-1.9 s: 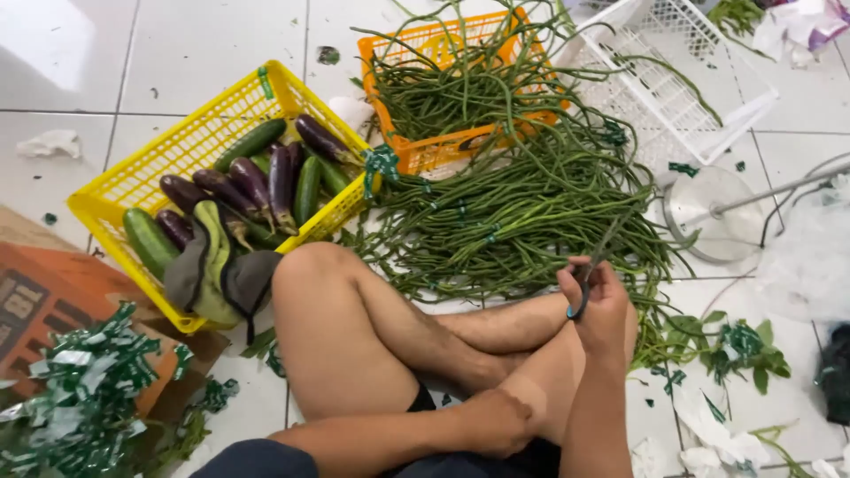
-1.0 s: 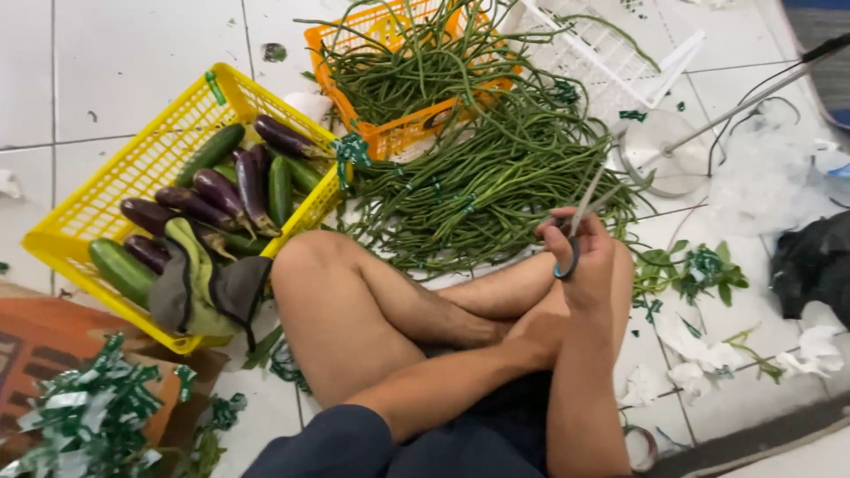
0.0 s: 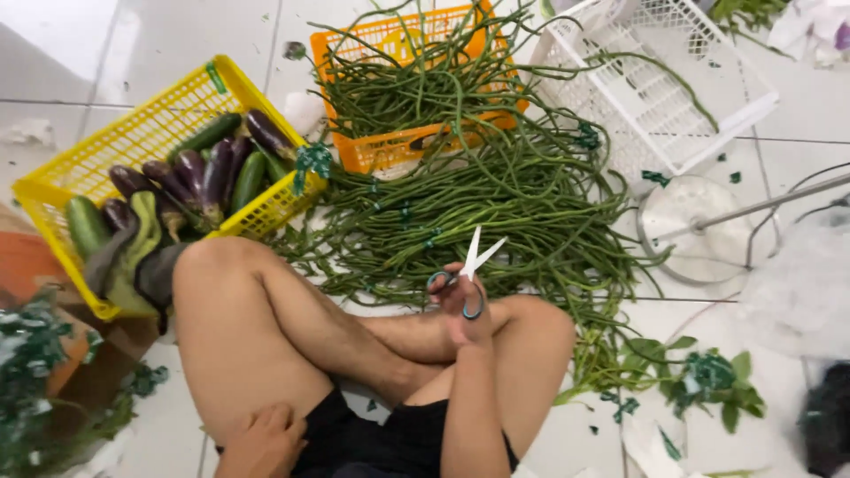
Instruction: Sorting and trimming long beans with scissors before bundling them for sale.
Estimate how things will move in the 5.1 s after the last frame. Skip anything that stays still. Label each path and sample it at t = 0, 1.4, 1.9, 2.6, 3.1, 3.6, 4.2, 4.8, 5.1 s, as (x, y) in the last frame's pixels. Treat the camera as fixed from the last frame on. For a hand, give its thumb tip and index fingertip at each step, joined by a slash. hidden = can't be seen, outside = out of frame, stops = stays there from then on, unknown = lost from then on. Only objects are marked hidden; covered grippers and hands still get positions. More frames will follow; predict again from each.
scissors with dark handles: (467, 271) (453, 268) (455, 246) (439, 268) (433, 277) (430, 277) (431, 296) (434, 308) (433, 308)
bundle of long beans: (485, 231) (485, 231) (485, 231) (472, 232) (469, 227) (464, 229) (452, 263) (451, 278) (452, 278)
green printed tape band: (430, 242) (430, 242) (430, 242) (426, 240) (406, 229) (401, 227) (388, 249) (389, 270) (392, 270)
left hand: (301, 444)/(296, 429) (397, 300)/(389, 299) (414, 274)/(398, 243) (399, 246)/(410, 242) (388, 225)/(394, 243) (382, 216)/(379, 243) (372, 240)/(347, 253) (371, 252)/(349, 260) (374, 253)/(353, 263)
right hand: (466, 278)/(451, 269) (454, 272)/(437, 263) (434, 237)/(442, 231) (417, 272)/(425, 265) (416, 292)/(423, 280) (419, 298)/(423, 285) (427, 328)/(427, 309) (428, 339)/(430, 318) (426, 341)/(427, 318)

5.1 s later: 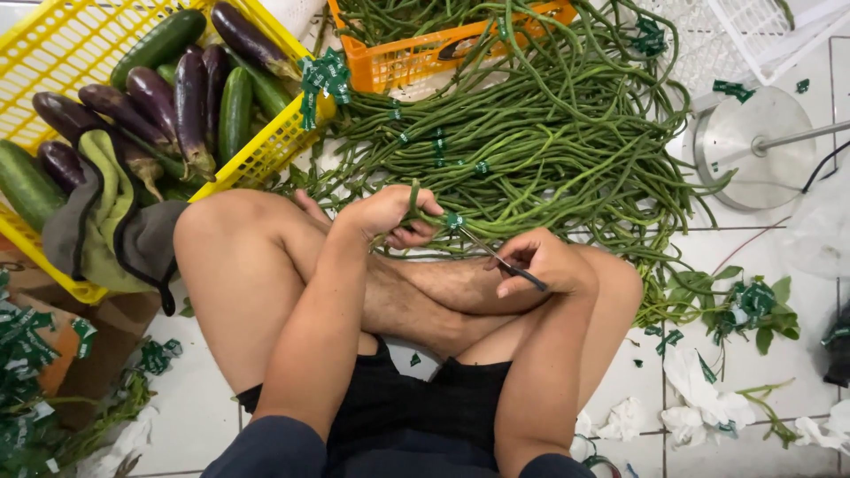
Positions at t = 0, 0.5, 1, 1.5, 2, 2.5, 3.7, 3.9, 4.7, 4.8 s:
scissors with dark handles: (502, 260) (500, 264) (498, 265) (500, 263) (491, 217) (467, 223) (473, 234) (467, 230) (460, 226) (460, 223)
bundle of long beans: (511, 219) (513, 224) (510, 227) (513, 226) (491, 189) (465, 194) (452, 198) (450, 196) stops
green printed tape band: (453, 220) (449, 226) (447, 229) (454, 228) (469, 163) (431, 163) (425, 171) stops
left hand: (438, 205)/(411, 218) (436, 211)/(410, 221) (437, 211)/(409, 220) (441, 210)/(413, 222) (333, 130)/(422, 108) (415, 135)/(417, 123) (405, 133)/(423, 138) (402, 129)/(425, 139) (406, 134)/(435, 161) (404, 129)/(436, 154)
right hand: (498, 298)/(494, 271) (501, 300)/(498, 274) (502, 300)/(496, 274) (501, 302)/(493, 271) (486, 248)/(474, 229) (456, 250)/(453, 231) (466, 260)/(462, 238) (458, 261)/(455, 231) (444, 256)/(450, 226) (443, 252)/(450, 224)

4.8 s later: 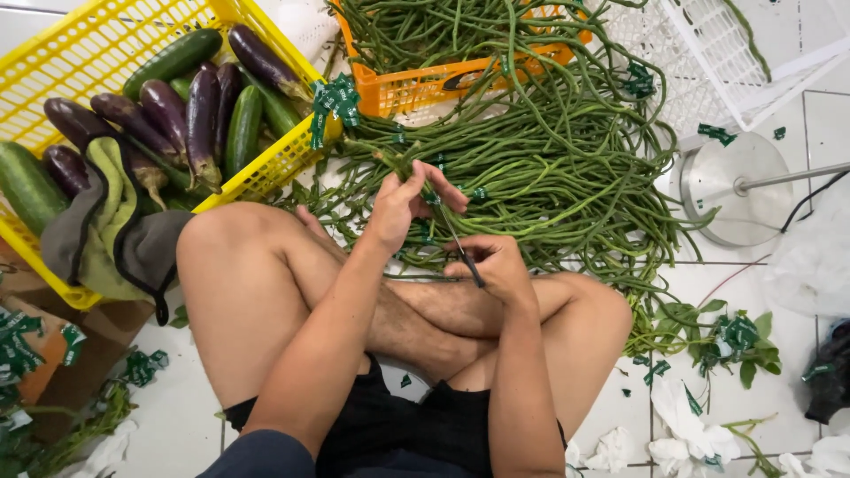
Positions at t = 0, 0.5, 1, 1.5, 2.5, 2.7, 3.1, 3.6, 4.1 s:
scissors with dark handles: (461, 250) (487, 238) (489, 224) (490, 218) (456, 246) (463, 239) (463, 241) (485, 225) (491, 223)
bundle of long beans: (452, 219) (456, 223) (456, 226) (456, 235) (448, 232) (450, 233) (453, 232) (477, 214) (489, 213)
green printed tape band: (432, 197) (432, 197) (436, 208) hidden hidden hidden hidden hidden (456, 196)
left hand: (414, 159)/(443, 184) (421, 162)/(443, 180) (445, 178)/(459, 188) (448, 181)/(451, 234) (458, 188)/(431, 228) (452, 183)/(429, 224) (443, 173)/(419, 221) (451, 198)/(438, 214) (447, 206)/(442, 200)
right hand: (444, 278)/(451, 250) (458, 246)/(477, 221) (461, 228)/(482, 207) (461, 232)/(476, 210) (430, 256)/(443, 238) (434, 253)/(450, 243) (434, 267)/(451, 223) (458, 232)/(469, 219) (463, 230)/(475, 216)

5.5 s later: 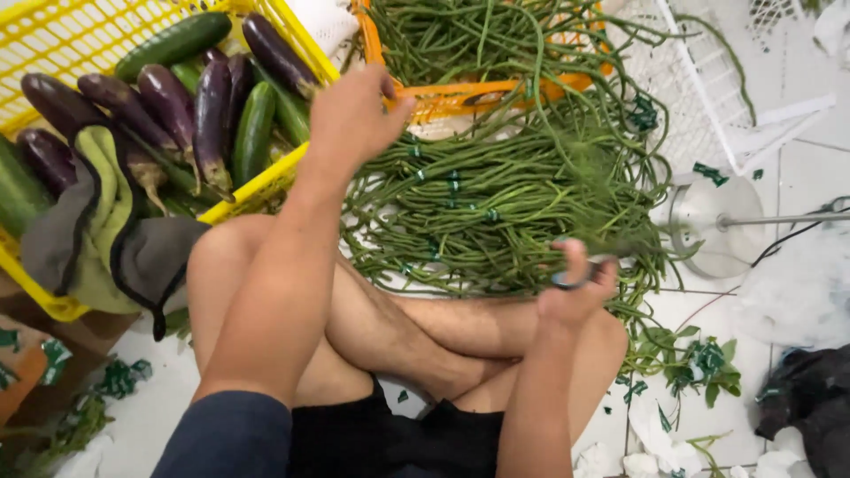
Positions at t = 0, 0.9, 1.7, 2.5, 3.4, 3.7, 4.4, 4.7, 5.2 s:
scissors with dark handles: (584, 268) outside (636, 219) (621, 53) outside (652, 97) (680, 94) (663, 115) (572, 253)
bundle of long beans: (598, 199) (576, 32) (559, 13) stops
left hand: (404, 103)/(382, 99) (433, 145)/(402, 137) (454, 172)/(427, 157) (470, 159)/(465, 128) (478, 171)/(453, 154) (480, 172)/(454, 150) (473, 181)/(449, 159) (471, 176)/(445, 157) (432, 176)/(417, 141)
right hand: (574, 246)/(591, 242) outside (617, 204)/(622, 205) (596, 29)/(624, 13) outside (638, 111)/(638, 108) (665, 91)/(688, 106) (644, 113)/(673, 133) (555, 264)/(562, 250)

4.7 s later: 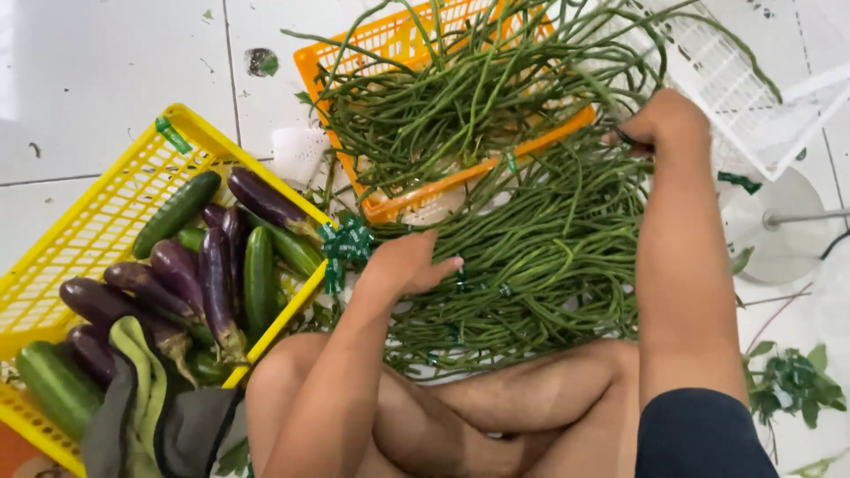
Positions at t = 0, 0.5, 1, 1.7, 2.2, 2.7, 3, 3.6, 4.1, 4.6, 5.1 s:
scissors with dark handles: (624, 137) (576, 305) (495, 299) (482, 313) (488, 333) (488, 337) (484, 335) (475, 326) (472, 312) (475, 308) (477, 303)
bundle of long beans: (521, 252) (521, 252) (508, 266) (505, 259) (489, 284) (499, 296) (497, 294) (504, 290) (503, 284) stops
green printed tape band: hidden (447, 255) (438, 274) (431, 266) (430, 299) (438, 321) (439, 318) (444, 310) (444, 303) (442, 299) (445, 290)
left hand: (452, 264)/(425, 248) (423, 259)/(401, 230) (440, 297)/(444, 265) (416, 276)/(434, 263) (416, 294)/(431, 299) (422, 316)/(445, 325) (422, 315)/(449, 323) (429, 306)/(453, 311) (441, 304)/(444, 319) (437, 297)/(443, 316) (439, 290)/(446, 310)
right hand: (605, 140)/(641, 150) (561, 324)/(566, 301) (477, 313)/(481, 287) (475, 340)/(476, 312) (494, 367)/(479, 329) (498, 367)/(483, 334) (493, 368)/(479, 333) (467, 360)/(466, 323) (464, 332)/(475, 315) (474, 317)/(481, 308) (469, 318)/(475, 298)

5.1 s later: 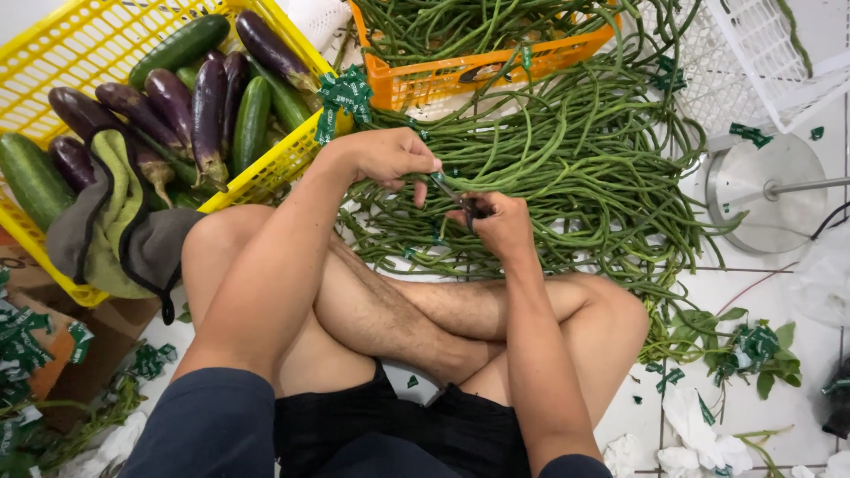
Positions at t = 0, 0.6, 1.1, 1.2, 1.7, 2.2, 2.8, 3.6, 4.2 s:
scissors with dark handles: (465, 204) (472, 211) (472, 213) (472, 212) (470, 210) (476, 213) (457, 234) (483, 202) (482, 217)
green printed tape band: (437, 177) (440, 166) (440, 166) (441, 167) (441, 170) hidden hidden (460, 205) (459, 194)
left hand: (431, 167)/(433, 192) (441, 151)/(446, 166) (442, 175)/(444, 172) (440, 177)/(444, 173) (436, 179)/(446, 180) (430, 159)/(435, 182) (424, 120)/(417, 140) (461, 219)/(456, 159) (456, 184)/(430, 161)
right hand: (454, 218)/(465, 200) (451, 217)/(468, 201) (451, 220)/(463, 203) (452, 220)/(464, 203) (451, 221)/(463, 206) (455, 216)/(470, 203) (459, 239)/(433, 234) (469, 201)/(468, 194) (480, 217)/(461, 207)

